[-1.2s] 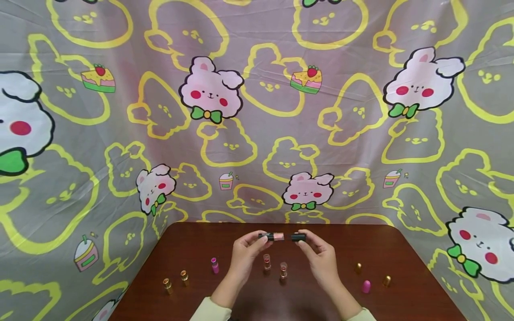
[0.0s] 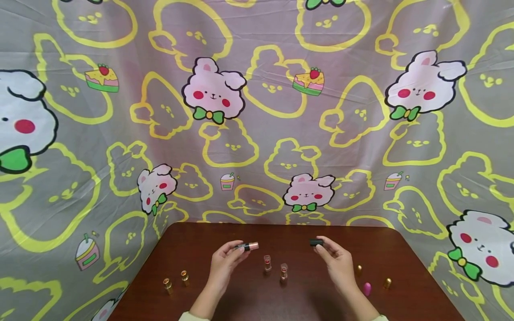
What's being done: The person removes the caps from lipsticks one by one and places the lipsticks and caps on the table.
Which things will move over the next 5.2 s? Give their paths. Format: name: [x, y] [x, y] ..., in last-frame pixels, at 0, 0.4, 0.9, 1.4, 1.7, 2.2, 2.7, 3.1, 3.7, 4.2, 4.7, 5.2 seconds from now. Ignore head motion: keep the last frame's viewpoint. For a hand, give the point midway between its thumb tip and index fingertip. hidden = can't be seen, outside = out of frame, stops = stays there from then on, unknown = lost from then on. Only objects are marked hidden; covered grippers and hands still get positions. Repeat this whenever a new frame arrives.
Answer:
black and rose-gold lipstick: [248, 247] [237, 250] [230, 254] [226, 260] [224, 262] [221, 264] [219, 269] [217, 273] [213, 277] [206, 277] stops
black lipstick cap: [316, 242] [320, 244] [321, 245] [322, 246] [321, 249] [321, 257] [328, 268] [331, 271] stops
left hand: [244, 247] [234, 251] [226, 257] [224, 262] [224, 264] [223, 267] [222, 272] [218, 277] [215, 280] [209, 279] stops
right hand: [317, 242] [320, 244] [322, 246] [324, 246] [322, 249] [321, 257] [327, 270] [329, 274] stops

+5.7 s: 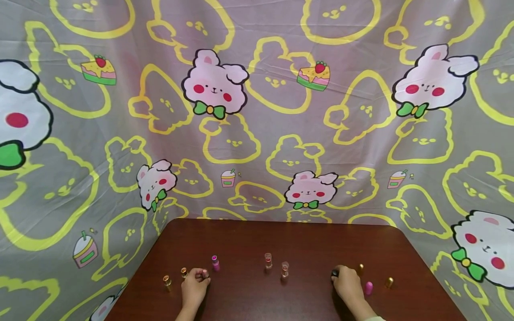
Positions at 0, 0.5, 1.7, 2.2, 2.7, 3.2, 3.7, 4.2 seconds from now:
pale gold lipstick: [284, 273] [284, 273] [284, 273] [285, 273] [285, 272] [286, 271] [287, 264] [292, 248]
clear lipstick cap: [285, 266] [285, 266] [285, 266] [285, 265] [286, 265] [287, 264] [291, 257] [298, 244]
left hand: [206, 277] [206, 277] [206, 278] [206, 278] [206, 278] [206, 277] [207, 274] [210, 262]
right hand: [334, 276] [328, 263] [286, 268] [283, 270] [284, 271] [286, 266] [289, 258] [297, 247]

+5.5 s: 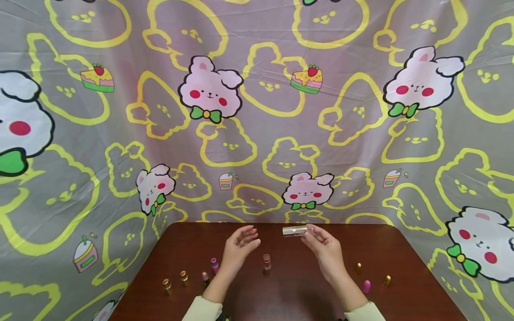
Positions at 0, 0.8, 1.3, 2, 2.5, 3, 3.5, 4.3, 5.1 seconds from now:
pale gold lipstick: [292, 231] [290, 232] [287, 234] [286, 237] [286, 239] [280, 236] [264, 235] [241, 244] [222, 255]
clear lipstick cap: [301, 230] [299, 232] [297, 234] [297, 237] [298, 238] [304, 236] [316, 234] [340, 239] [361, 248]
left hand: [256, 235] [283, 235] [284, 236] [283, 239] [283, 241] [276, 239] [258, 238] [237, 243] [220, 257]
right hand: [306, 231] [303, 232] [300, 234] [298, 238] [299, 238] [305, 237] [319, 235] [343, 241] [364, 249]

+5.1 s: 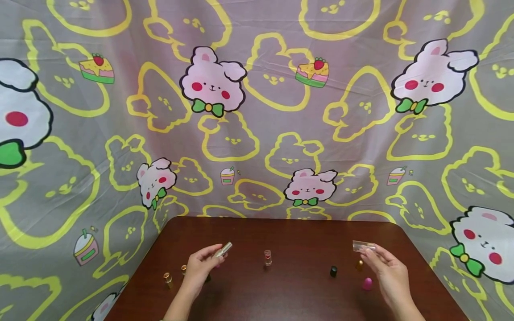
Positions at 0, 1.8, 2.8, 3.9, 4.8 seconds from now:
pale gold lipstick: [223, 251] [230, 273] [231, 278] stops
clear lipstick cap: [364, 247] [390, 287] stops
left hand: [221, 253] [233, 278] stops
right hand: [368, 248] [389, 289] [386, 291] [390, 281] [332, 252]

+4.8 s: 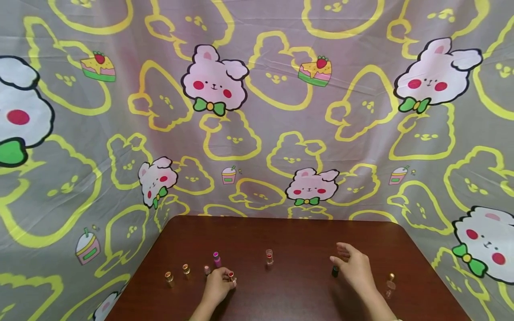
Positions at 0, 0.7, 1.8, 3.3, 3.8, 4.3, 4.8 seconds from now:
pale gold lipstick: [269, 260] [269, 260] [270, 261] [279, 246] [283, 240] [285, 237] [288, 235]
clear lipstick cap: [269, 253] [269, 253] [270, 255] [285, 240] [291, 236] [294, 234] [298, 233]
left hand: [234, 282] [234, 282] [234, 282] [239, 262] [256, 251] [268, 245] [276, 242]
right hand: [334, 252] [281, 258] [268, 259] [285, 242] [294, 236] [298, 234] [300, 235]

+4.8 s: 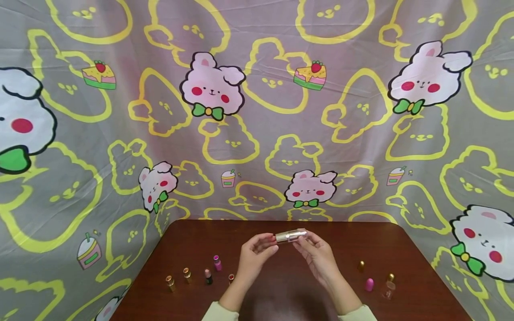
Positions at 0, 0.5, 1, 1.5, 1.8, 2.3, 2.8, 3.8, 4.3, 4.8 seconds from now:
pale gold lipstick: [286, 236] [286, 235] [286, 235] [286, 238] [286, 239] [285, 240] [273, 237] [272, 242] [273, 247] [276, 253]
clear lipstick cap: [296, 235] [297, 235] [297, 235] [297, 237] [297, 238] [297, 239] [317, 232] [320, 241] [323, 244] [327, 246]
left hand: [275, 243] [280, 238] [282, 237] [282, 240] [283, 241] [282, 243] [269, 240] [266, 244] [270, 246] [274, 254]
right hand: [298, 236] [300, 235] [299, 236] [298, 237] [298, 238] [297, 239] [319, 232] [322, 241] [327, 246] [331, 247]

